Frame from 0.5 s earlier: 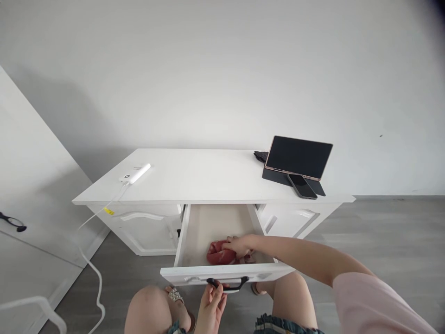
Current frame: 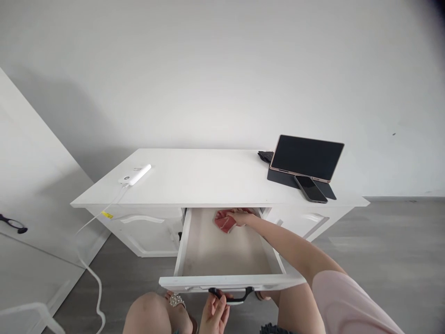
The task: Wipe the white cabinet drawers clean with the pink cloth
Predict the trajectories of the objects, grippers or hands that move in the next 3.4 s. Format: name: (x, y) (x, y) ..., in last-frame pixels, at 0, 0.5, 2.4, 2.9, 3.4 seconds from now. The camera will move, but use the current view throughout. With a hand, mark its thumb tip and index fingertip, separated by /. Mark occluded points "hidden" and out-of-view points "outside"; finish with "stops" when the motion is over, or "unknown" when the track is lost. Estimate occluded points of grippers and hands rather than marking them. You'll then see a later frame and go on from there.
pink patterned cloth: hidden (229, 216) (177, 299) (211, 290) (248, 290)

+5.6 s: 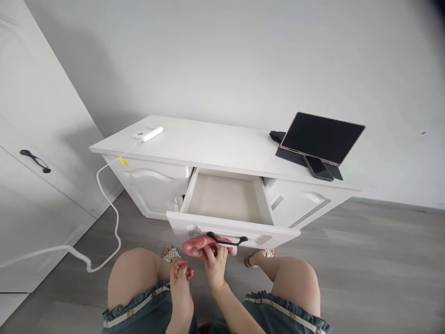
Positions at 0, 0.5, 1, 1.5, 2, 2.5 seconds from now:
pink patterned cloth: (206, 245) (179, 232) (223, 236) (265, 239) (269, 239) (244, 245)
white drawer with black handle: (228, 233) (228, 233) (227, 229) (228, 231) (227, 222) (227, 203)
right hand: (212, 253)/(203, 244) (176, 244)/(171, 240) (225, 240)/(216, 239) (270, 247)/(260, 242) (274, 250)/(271, 241) (252, 255)/(245, 245)

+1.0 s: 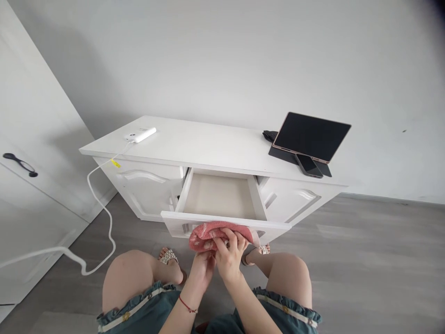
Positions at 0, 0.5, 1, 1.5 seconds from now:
pink patterned cloth: (218, 236) (259, 237) (264, 237) (240, 244)
white drawer with black handle: (222, 228) (223, 230) (223, 222) (222, 202)
left hand: (218, 246)/(215, 243) (216, 235)/(214, 238) (216, 228)/(214, 232) (218, 206)/(215, 210)
right hand: (220, 239)/(211, 238) (264, 244)/(254, 240) (269, 247)/(266, 239) (248, 253)/(241, 244)

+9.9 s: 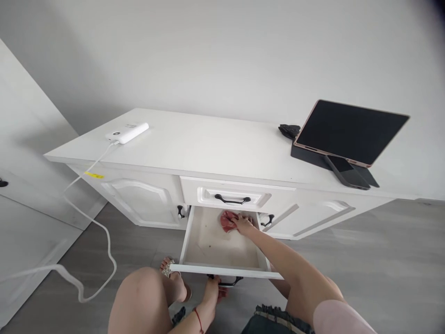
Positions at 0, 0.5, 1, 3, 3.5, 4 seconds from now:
pink patterned cloth: (230, 220) (230, 246) hidden hidden (217, 245) (247, 249)
white drawer with black handle: hidden (225, 274) (225, 274) hidden (225, 246) (225, 246)
right hand: (238, 228)/(232, 220) (243, 258)/(232, 241) unknown

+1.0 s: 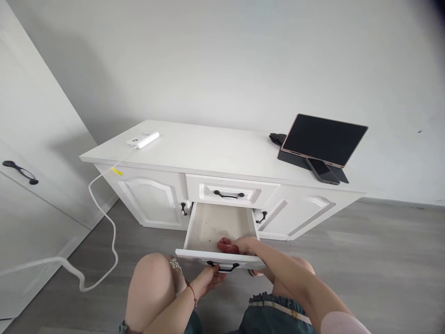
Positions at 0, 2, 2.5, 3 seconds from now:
pink patterned cloth: hidden hidden (216, 236) (243, 240)
white drawer with black handle: (223, 262) hidden (223, 237) (223, 238)

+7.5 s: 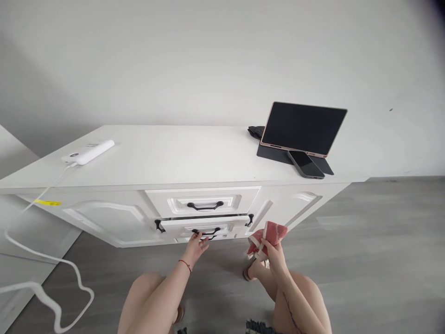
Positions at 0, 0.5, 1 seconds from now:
pink patterned cloth: hidden (260, 238) (258, 262)
left hand: (204, 231)/(200, 235) (204, 228)/(201, 231) (169, 295)/(172, 286)

